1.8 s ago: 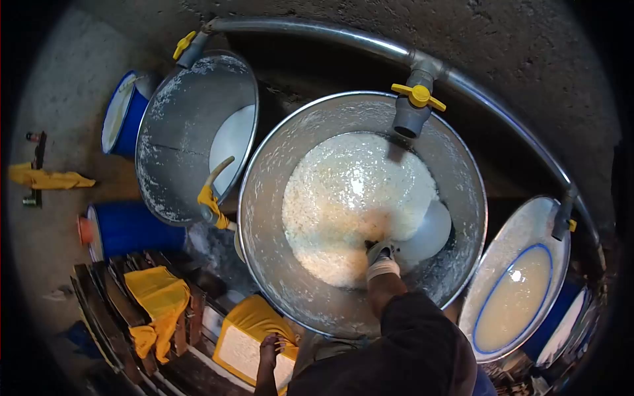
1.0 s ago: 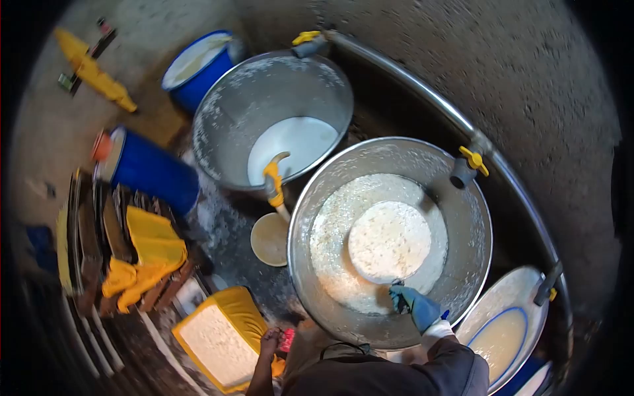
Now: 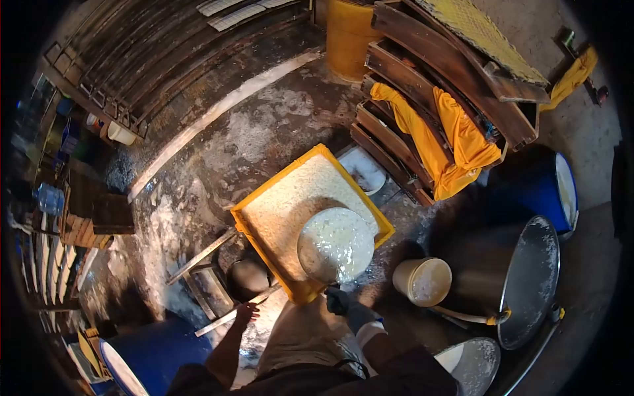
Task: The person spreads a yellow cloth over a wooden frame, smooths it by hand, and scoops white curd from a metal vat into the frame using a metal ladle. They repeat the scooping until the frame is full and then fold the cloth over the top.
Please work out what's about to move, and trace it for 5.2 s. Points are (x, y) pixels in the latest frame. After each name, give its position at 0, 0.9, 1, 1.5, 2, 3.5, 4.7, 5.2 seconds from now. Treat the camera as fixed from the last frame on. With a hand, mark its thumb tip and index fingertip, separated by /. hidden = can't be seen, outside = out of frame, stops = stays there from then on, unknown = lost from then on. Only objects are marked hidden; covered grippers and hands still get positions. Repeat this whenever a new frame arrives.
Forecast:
metal ladle pan: (336, 246) (472, 350) (458, 380) outside (391, 387) (335, 249) outside (418, 392)
left hand: (254, 300)/(256, 301) (330, 287)/(327, 285) (355, 302)/(351, 300) (418, 350)/(413, 347) (418, 351)/(411, 348) (265, 306)/(267, 307) (387, 332)/(384, 329) (402, 345)/(399, 340)
right hand: (328, 284)/(334, 290) (449, 366)/(449, 368) (434, 389)/(431, 391) outside outside (336, 290)/(337, 296) outside (378, 395)/outside

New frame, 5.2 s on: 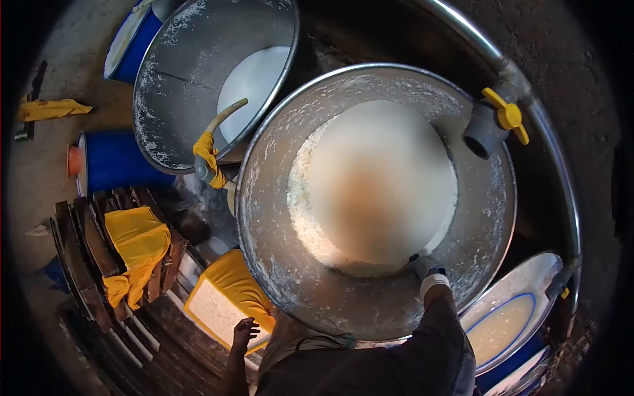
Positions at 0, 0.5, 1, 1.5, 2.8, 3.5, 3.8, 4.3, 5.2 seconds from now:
metal ladle pan: (385, 240) (343, 266) (278, 303) (219, 330) (355, 208) (332, 209) (327, 223) (304, 287) (214, 331)
left hand: (252, 320)/(253, 317) (253, 316)/(258, 315) (263, 337)/(266, 335) (264, 361)/(269, 358) (242, 336)/(246, 333) (239, 327)/(242, 326) (248, 326)/(253, 325) (258, 326)/(263, 324) (267, 371)/(271, 367)
right hand: (409, 257)/(413, 259) (382, 300)/(388, 303) (326, 351)/(332, 356) (246, 348)/(246, 349) (340, 260)/(345, 259) (350, 241)/(353, 246) (355, 260)/(356, 263) (349, 338)/(354, 339) (235, 341)/(237, 341)

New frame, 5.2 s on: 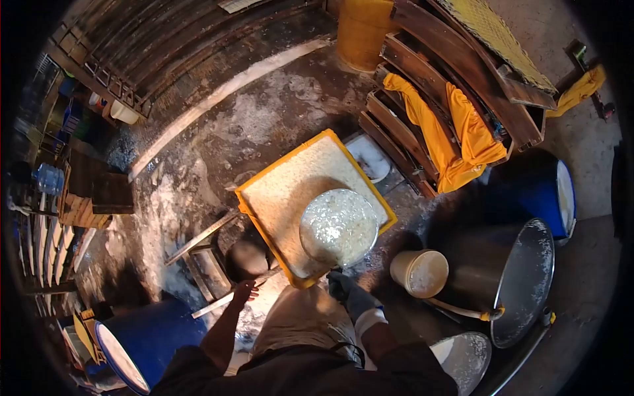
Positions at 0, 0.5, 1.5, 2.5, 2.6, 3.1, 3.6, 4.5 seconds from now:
metal ladle pan: (339, 228) (362, 207) (431, 383) (436, 361) (436, 367) (428, 349) (343, 234) (398, 201)
left hand: (253, 278)/(255, 280) (260, 288)/(260, 289) (398, 331)/(391, 330) (368, 323)/(369, 320) (361, 318)/(361, 316) (308, 295)/(306, 293) (248, 280)/(250, 280) (269, 271)/(270, 272)
right hand: (331, 268)/(334, 275) (365, 239)/(362, 246) (419, 375)/(415, 374) (410, 380)/(408, 382) (409, 388)/(407, 391) (400, 384)/(400, 388) (338, 276)/(341, 281) (405, 245)/(406, 251)

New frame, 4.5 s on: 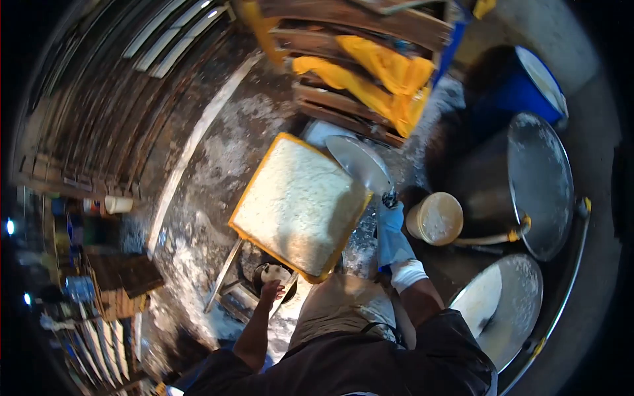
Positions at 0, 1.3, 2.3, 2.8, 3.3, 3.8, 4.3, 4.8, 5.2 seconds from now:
metal ladle pan: (359, 164) (493, 304) (465, 297) (337, 234) (310, 205) (314, 199) (314, 200) (286, 209) (248, 208)
left hand: (278, 278)/(281, 279) (432, 287)/(424, 286) (345, 285)/(343, 286) (274, 293)/(277, 294) (277, 303)/(281, 304) (274, 289)/(278, 289) (277, 291)/(280, 293) (275, 300)/(278, 298) (279, 301)/(282, 301)
right hand: (386, 202)/(390, 207) (481, 305)/(479, 307) (450, 343)/(446, 346) (353, 277)/(354, 280) (331, 238)/(336, 241) (329, 229)/(334, 232) (343, 232)/(345, 237) (297, 248)/(300, 253) (285, 267)/(284, 280)

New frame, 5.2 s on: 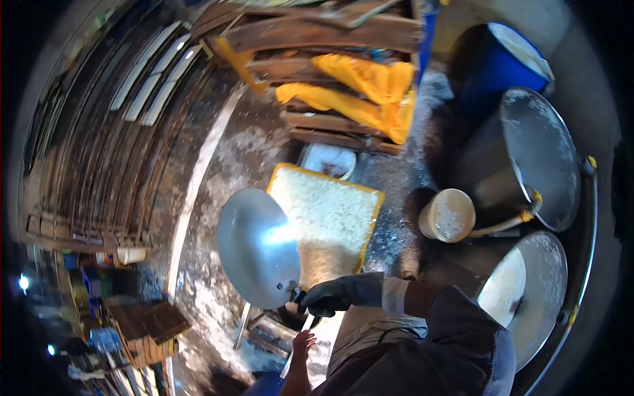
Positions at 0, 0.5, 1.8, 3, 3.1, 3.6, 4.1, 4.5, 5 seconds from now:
metal ladle pan: (259, 247) (512, 261) (511, 299) (333, 234) (331, 230) (365, 176) (492, 257) stops
yellow cloth: (322, 220) (322, 220) (322, 220) (314, 234) (313, 234) (311, 235) (315, 238) (319, 240) (326, 250)
left hand: (307, 328)/(309, 328) (362, 290)/(359, 290) (437, 305)/(432, 306) (333, 309)/(330, 308) (331, 308)/(329, 307) (315, 318)/(314, 318) (339, 322)/(343, 321) (330, 325)/(329, 325) (352, 343)/(351, 344)
right hand: (305, 299)/(306, 310) (509, 303)/(507, 303) (508, 320)/(505, 322) (345, 264)/(347, 266) (342, 259)/(344, 261) (385, 214)/(389, 214) (521, 265)/(523, 261) (518, 268)/(522, 258) (414, 268)/(413, 270)

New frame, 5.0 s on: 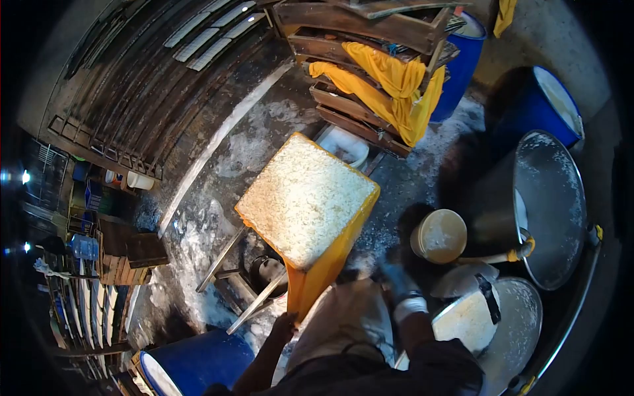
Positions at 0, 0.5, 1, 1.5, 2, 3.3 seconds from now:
yellow cloth: (309, 220) (300, 234) (284, 234) (284, 203) (296, 197) (265, 157)
left hand: (295, 311)/(295, 313) (263, 325)/(263, 322) (233, 296)/(232, 293) (228, 240)/(225, 242) (231, 210)/(232, 212) (218, 210)/(221, 210)
right hand: (381, 261)/(380, 264) (384, 211)/(373, 208) (437, 161)/(443, 165) (315, 119)/(317, 114) (301, 130)/(304, 127) (301, 110)/(302, 108)

